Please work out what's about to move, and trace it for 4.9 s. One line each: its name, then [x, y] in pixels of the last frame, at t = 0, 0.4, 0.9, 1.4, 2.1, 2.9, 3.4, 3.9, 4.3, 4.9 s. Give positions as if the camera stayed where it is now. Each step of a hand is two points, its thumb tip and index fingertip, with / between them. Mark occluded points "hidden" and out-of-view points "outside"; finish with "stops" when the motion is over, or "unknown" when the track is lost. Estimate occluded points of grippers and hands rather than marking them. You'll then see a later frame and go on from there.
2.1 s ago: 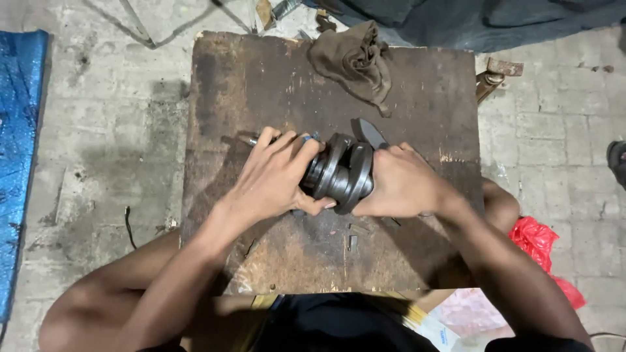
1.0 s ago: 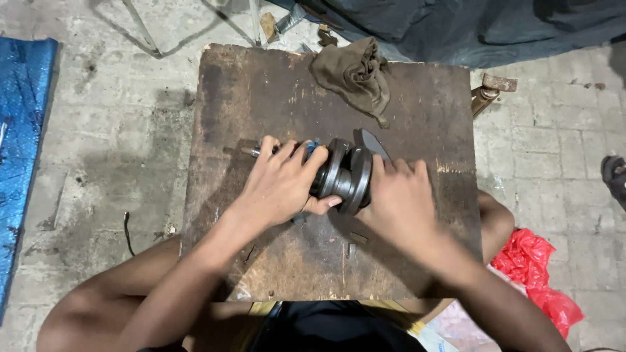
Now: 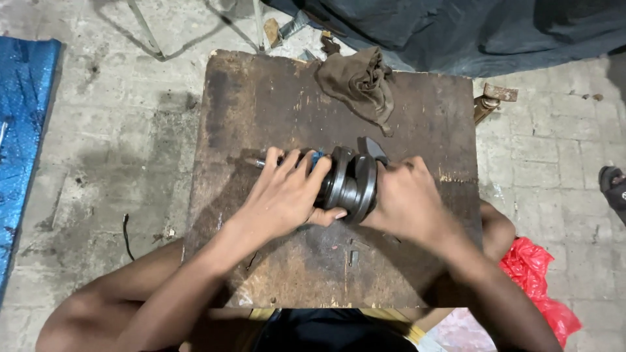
steel crankshaft with bearing and connecting rod: [350, 184] [348, 186] [349, 184] [349, 185] [347, 186] [349, 187] [350, 187] [331, 181] [366, 179] [359, 178]
small blue cloth scrap: [316, 156] [313, 160] [312, 158] [313, 156] [312, 160] [316, 153] [314, 153] [310, 150] [305, 147] [296, 141]
left hand: [342, 211]/[325, 163] [340, 214]/[323, 167] [341, 210]/[323, 167] [339, 209]/[330, 156] [341, 215]/[327, 160] [342, 210]/[329, 158] [341, 204]/[323, 160] [324, 202]/[313, 158] [327, 180]/[354, 160] [296, 183]/[314, 121]
right hand: [359, 209]/[379, 187] [367, 210]/[380, 172] [371, 227]/[374, 200] [356, 209]/[376, 186] [356, 220]/[375, 188] [353, 214]/[372, 188] [363, 220]/[377, 180] [350, 216]/[360, 162] [383, 217]/[410, 160] [355, 206]/[380, 161]

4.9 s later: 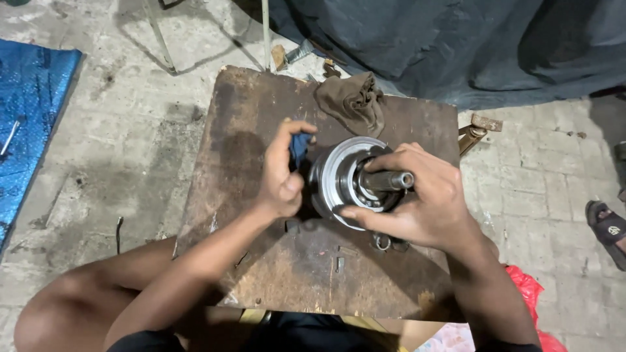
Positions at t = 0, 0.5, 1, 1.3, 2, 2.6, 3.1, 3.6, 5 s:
steel crankshaft with bearing and connecting rod: [354, 183] [349, 167] [346, 163] [352, 154] [360, 142] [360, 144] [355, 159] [346, 162] [342, 165]
small blue cloth scrap: [299, 147] [325, 116] [310, 114] [302, 118] [313, 109] [311, 108] [319, 107] [293, 128] [304, 138]
left hand: [296, 181]/[316, 132] [345, 218]/[349, 125] [345, 216]/[333, 111] [354, 205]/[323, 110] [365, 194]/[336, 100] [370, 195]/[339, 103] [352, 214]/[351, 112] [355, 217]/[319, 121] [353, 225]/[320, 122]
right hand: [349, 209]/[373, 168] [346, 196]/[355, 120] [351, 192]/[341, 133] [334, 165]/[383, 92] [353, 161]/[388, 97] [353, 164]/[384, 107] [372, 195]/[374, 110] [329, 194]/[380, 128] [368, 194]/[370, 128]

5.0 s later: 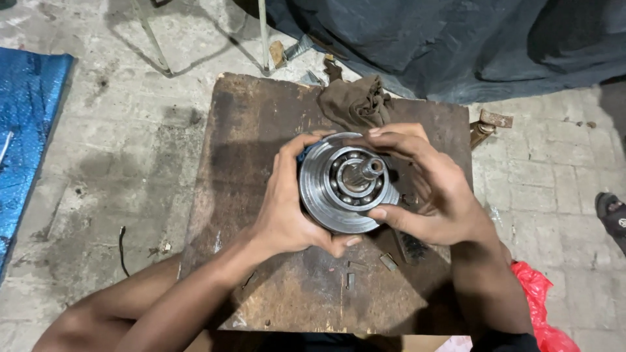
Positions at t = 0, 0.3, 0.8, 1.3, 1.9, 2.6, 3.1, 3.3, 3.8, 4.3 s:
steel crankshaft with bearing and connecting rod: [345, 182] [344, 174] [337, 164] [345, 163] [352, 174] [354, 185] [358, 185] [361, 188] [358, 189] [360, 194]
small blue cloth scrap: [303, 154] [299, 150] [292, 151] [292, 122] [309, 135] [307, 147] [310, 149] [313, 154] stops
small dark piece of sandpaper: hidden hidden hidden hidden [427, 188] [398, 185] [392, 182] [404, 171] [385, 210] [403, 189]
left hand: [358, 244]/[321, 136] [360, 230]/[315, 132] [371, 217]/[297, 135] [358, 215]/[337, 118] [374, 221]/[348, 136] [375, 232]/[350, 146] [381, 233]/[349, 146] [383, 233]/[352, 149] [372, 240]/[351, 153] [373, 244]/[355, 156]
right hand: [373, 213]/[375, 143] [364, 206]/[393, 141] [349, 192]/[388, 163] [384, 217]/[360, 191] [434, 194]/[444, 180] [411, 192]/[413, 194] [394, 210]/[382, 196] [414, 181]/[399, 183] [394, 242]/[388, 225] [402, 203]/[406, 205]

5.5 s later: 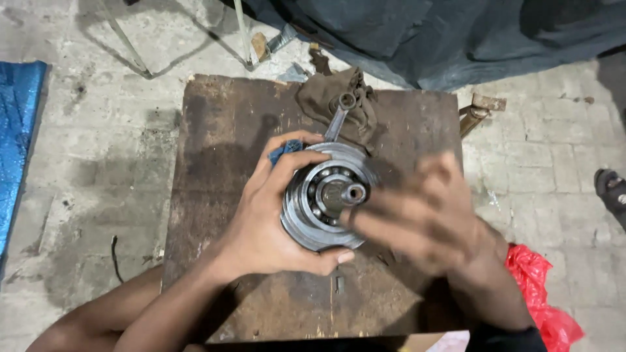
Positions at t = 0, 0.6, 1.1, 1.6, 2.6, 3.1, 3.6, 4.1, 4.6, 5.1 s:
steel crankshaft with bearing and connecting rod: [329, 197] [339, 192] [335, 190] [332, 187] [341, 181] [340, 178] [336, 200] [339, 206] [335, 202] [335, 196]
small blue cloth scrap: [286, 151] [283, 163] [274, 166] [273, 162] [279, 155] [278, 145] [288, 159] [292, 167] [288, 166] [281, 166]
small dark piece of sandpaper: [350, 215] [363, 204] [353, 213] [371, 182] [374, 167] [371, 178] [365, 163] [378, 179] [376, 195] [352, 222]
left hand: [343, 254]/[330, 159] [370, 248]/[321, 156] [358, 236]/[310, 154] [369, 233]/[311, 153] [372, 236]/[316, 145] [348, 238]/[319, 147] [338, 246]/[341, 159] [351, 249]/[337, 169] [355, 245]/[327, 165] [350, 235]/[323, 161]
right hand: [369, 226]/[346, 219] [377, 218]/[366, 207] [350, 233]/[351, 226] [376, 197]/[368, 188] [376, 176]/[373, 176] [379, 195]/[369, 191] [385, 207]/[381, 200] [385, 220]/[392, 220] [380, 221]/[374, 217] [356, 243]/[354, 244]

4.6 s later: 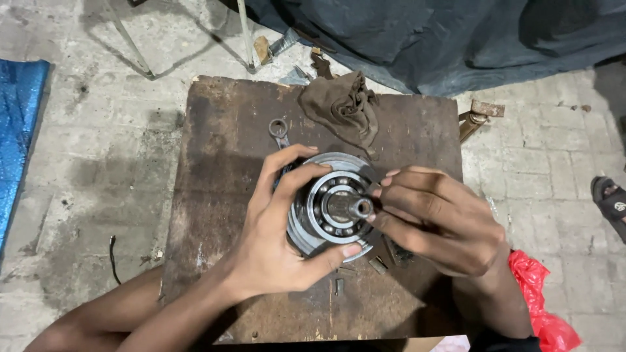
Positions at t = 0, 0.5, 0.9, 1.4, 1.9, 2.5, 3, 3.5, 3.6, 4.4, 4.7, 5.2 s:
small dark piece of sandpaper: [375, 198] [350, 225] [342, 224] [353, 211] [355, 210] [346, 223] [350, 219] [371, 200] [356, 213] [357, 218] [374, 194] [389, 177]
left hand: [353, 248]/[326, 169] [349, 238]/[322, 165] [344, 235]/[319, 159] [347, 234]/[321, 158] [351, 235]/[323, 157] [346, 237]/[322, 164] [348, 234]/[323, 160] [350, 239]/[321, 166] [350, 238]/[324, 165] [351, 242]/[339, 164] [349, 242]/[336, 161] [345, 248]/[337, 169]
right hand: [378, 225]/[372, 221] [355, 247]/[353, 247] [346, 241]/[354, 244] [360, 230]/[349, 226] [365, 226]/[353, 225] [354, 236]/[354, 233] [355, 240]/[350, 238] [376, 216]/[371, 217] [369, 225]/[367, 226] [366, 237]/[362, 231] [382, 211]/[378, 210] [402, 166]/[396, 171]

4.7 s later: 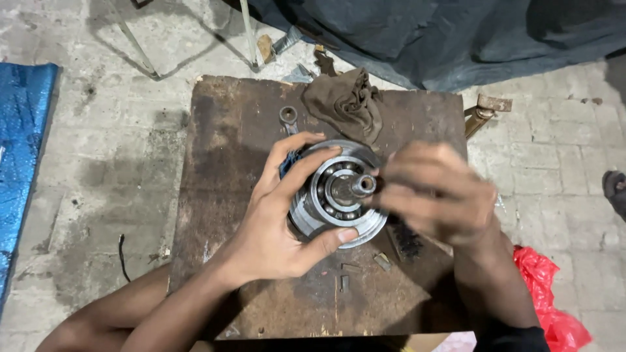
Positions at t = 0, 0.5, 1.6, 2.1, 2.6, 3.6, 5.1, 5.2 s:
steel crankshaft with bearing and connecting rod: [337, 193] [340, 198] [349, 206] [341, 196] [340, 192] [325, 176] [333, 180] [332, 179]
small blue cloth scrap: [289, 162] [290, 165] [303, 174] [291, 165] [287, 160] [272, 146] [281, 156] [280, 155]
small dark piece of sandpaper: [377, 188] [392, 170] [418, 191] [382, 236] [382, 175] [349, 160] [366, 169] [362, 171]
left hand: [351, 235]/[337, 154] [347, 241]/[339, 162] [359, 248]/[351, 170] [349, 238]/[338, 159] [349, 231]/[337, 152] [335, 206]/[319, 134] [347, 214]/[326, 141] [348, 214]/[324, 140]
right hand: [384, 204]/[380, 203] [405, 159]/[399, 163] [426, 183]/[444, 200] [386, 242]/[394, 245] [386, 180]/[394, 176] [361, 170]/[351, 166] [366, 176]/[381, 176] [360, 181]/[372, 185]

